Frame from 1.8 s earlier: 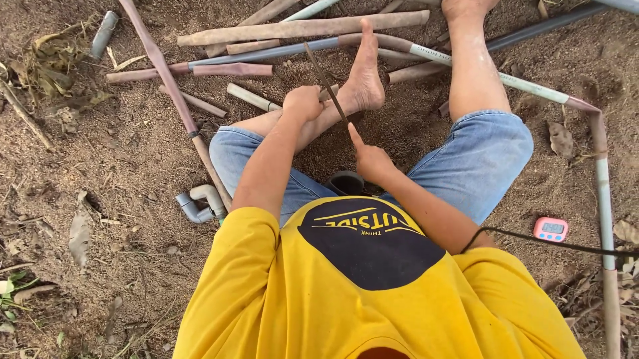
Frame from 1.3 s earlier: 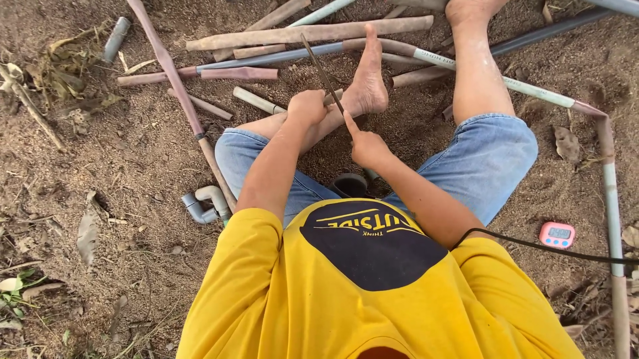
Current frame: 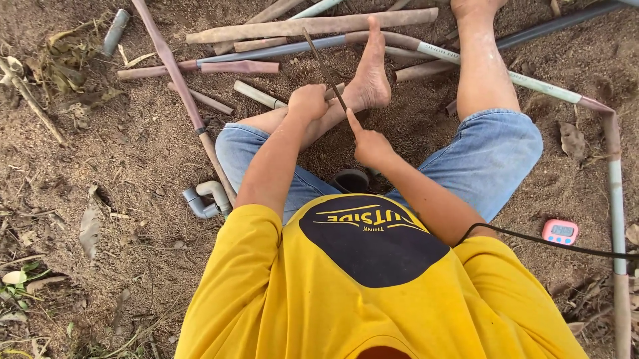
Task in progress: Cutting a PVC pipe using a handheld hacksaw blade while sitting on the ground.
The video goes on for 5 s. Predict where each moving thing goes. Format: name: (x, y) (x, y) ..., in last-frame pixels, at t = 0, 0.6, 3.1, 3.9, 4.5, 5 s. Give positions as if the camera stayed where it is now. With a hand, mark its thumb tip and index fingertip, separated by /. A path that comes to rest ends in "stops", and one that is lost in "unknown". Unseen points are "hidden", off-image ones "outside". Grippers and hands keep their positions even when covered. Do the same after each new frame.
hacksaw blade with black grip: (332, 83) (331, 82) hidden (335, 85) (331, 85) (335, 96)
left hand: (328, 104)/(321, 98) (328, 104)/(320, 97) (318, 88)/(310, 85) (331, 109)/(324, 103) (330, 110)/(321, 102) (326, 110)/(318, 103)
right hand: (359, 139)/(351, 109) (357, 137)/(351, 109) (364, 130)/(355, 95) (358, 137)/(354, 111) (354, 132)/(349, 105) (362, 142)/(356, 116)

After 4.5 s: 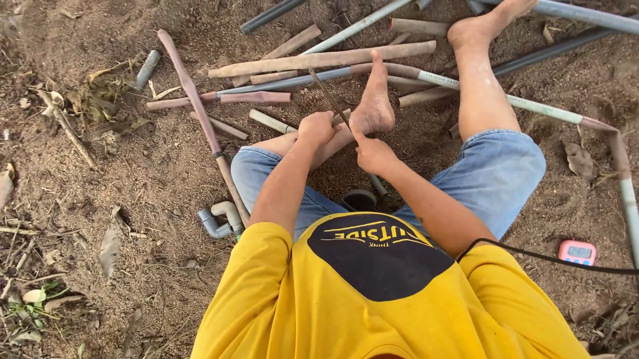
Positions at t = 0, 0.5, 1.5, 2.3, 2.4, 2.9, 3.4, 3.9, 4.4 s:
hacksaw blade with black grip: (336, 107) (340, 117) (360, 119) (382, 136) (381, 137) (379, 134) (378, 123) (363, 125) (363, 122)
short dusty PVC pipe piece: (335, 120) (333, 121) (348, 114) (347, 120) (346, 122) (330, 122) (314, 123) (341, 111) (309, 131)
left hand: (337, 130)/(329, 124) (333, 131)/(326, 125) (352, 126)/(341, 119) stops
right hand: (360, 149)/(354, 124) (368, 159)/(361, 135) (374, 179)/(379, 145) (391, 177)/(391, 151) (389, 178)/(389, 151) (393, 176)/(392, 147) (392, 171)/(389, 140) (387, 172)/(379, 143) (389, 171)/(380, 141)

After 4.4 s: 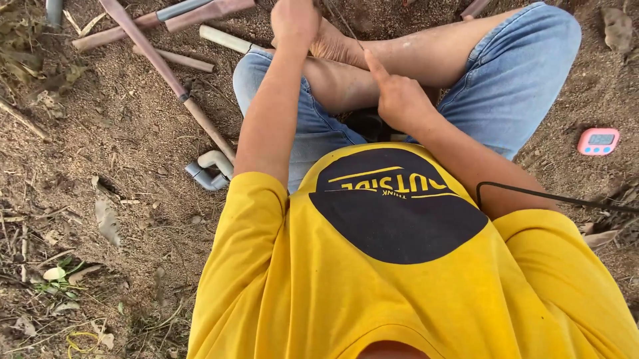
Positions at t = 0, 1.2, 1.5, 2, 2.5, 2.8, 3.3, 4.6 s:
hacksaw blade with black grip: (344, 22) (369, 21) (369, 22) (366, 30) (356, 32) (356, 33) (337, 16) (329, 20)
short dusty PVC pipe piece: (277, 41) (327, 7) (331, 7) (322, 6) (323, 8) (321, 10) (320, 6) (310, 5)
left hand: (317, 4)/(309, 12) (338, 5)/(327, 12) (337, 10)/(329, 0) (327, 13)/(318, 4) (318, 14)/(315, 13) (318, 12)/(314, 15) (320, 12)/(309, 15) (312, 19)/(302, 17)
right hand: (385, 91)/(371, 49) (390, 68)/(384, 37) (389, 70)/(383, 40) (387, 76)/(382, 47) (383, 80)/(380, 49) (386, 88)/(378, 51) (372, 78)/(355, 34) (374, 84)/(354, 47)

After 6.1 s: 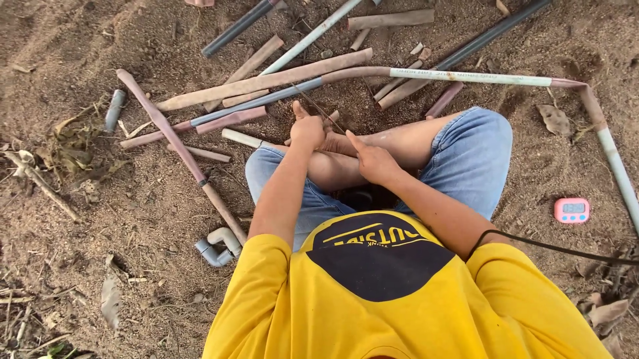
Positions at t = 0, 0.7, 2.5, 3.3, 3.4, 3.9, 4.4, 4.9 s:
hacksaw blade with black grip: (324, 114) (335, 129) (353, 126) (351, 129) (351, 129) (346, 127) (343, 122) (347, 112)
short dusty PVC pipe piece: (327, 122) (319, 113) (321, 114) (320, 112) (320, 112) (320, 112) (323, 110) (325, 111)
left hand: (327, 127)/(321, 124) (323, 120)/(314, 117) (329, 110)/(322, 113) (325, 110)/(321, 115) (325, 109)/(321, 115) (324, 118)/(317, 113) (326, 117)/(317, 116) (318, 116)/(315, 113)
right hand: (361, 155)/(348, 131) (355, 161)/(354, 148) (373, 154)/(366, 148) (375, 159)/(366, 153) (376, 160)/(367, 154) (372, 156)/(362, 153) (374, 155)/(363, 157) (366, 141)/(356, 134)

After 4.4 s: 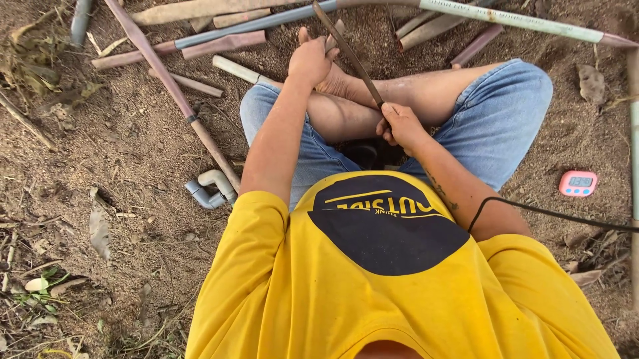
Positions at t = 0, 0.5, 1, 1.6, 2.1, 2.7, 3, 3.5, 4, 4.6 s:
hacksaw blade with black grip: (354, 60) (362, 47) (342, 44) (338, 59) (333, 46) (335, 53) (342, 53) (344, 61) (348, 72) (349, 61)
short dusty PVC pipe piece: (330, 41) (333, 43) (327, 41) (322, 48) (330, 49) (323, 49) (316, 37) (308, 32) (305, 32) (311, 26)
left hand: (333, 50)/(323, 49) (324, 49)/(321, 44) (327, 41)/(323, 45) (323, 55)/(312, 48) (332, 56)/(319, 53) (325, 53)/(309, 52) (323, 48)/(306, 47) (312, 43)/(300, 44) (307, 42)/(298, 42) (315, 34)/(309, 27)
right hand: (386, 104)/(372, 106) (380, 87)/(369, 76) (356, 72)/(356, 60) (359, 98)/(360, 93) (356, 85)/(357, 85) (359, 96)/(362, 98) (367, 99)/(369, 101) (376, 112)/(375, 107) (379, 115)/(385, 119) (378, 116)/(374, 117)

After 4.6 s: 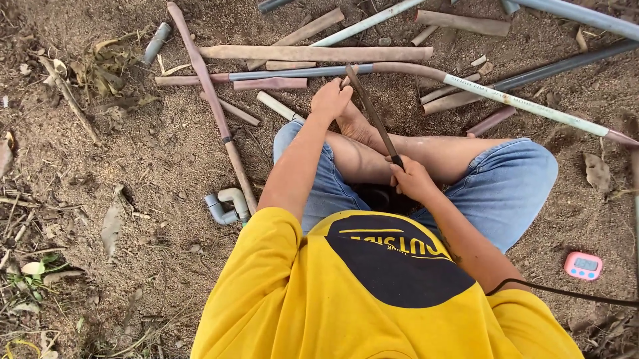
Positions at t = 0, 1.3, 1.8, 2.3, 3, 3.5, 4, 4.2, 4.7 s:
hacksaw blade with black grip: (373, 116) (371, 104) (364, 97) (364, 96) (366, 102) (363, 98) (364, 95) (366, 101) (356, 94)
short dusty PVC pipe piece: (344, 84) (351, 94) (355, 93) (356, 92) (350, 91) (350, 88) (351, 88) (348, 85) (342, 86)
right hand: (393, 165)/(388, 166) (378, 134)/(379, 115) (373, 115)/(368, 107) (373, 114)/(364, 110) (380, 120)/(370, 121) (378, 118)/(368, 119) (374, 113)/(364, 111) (379, 126)/(371, 123) (378, 132)/(375, 142)

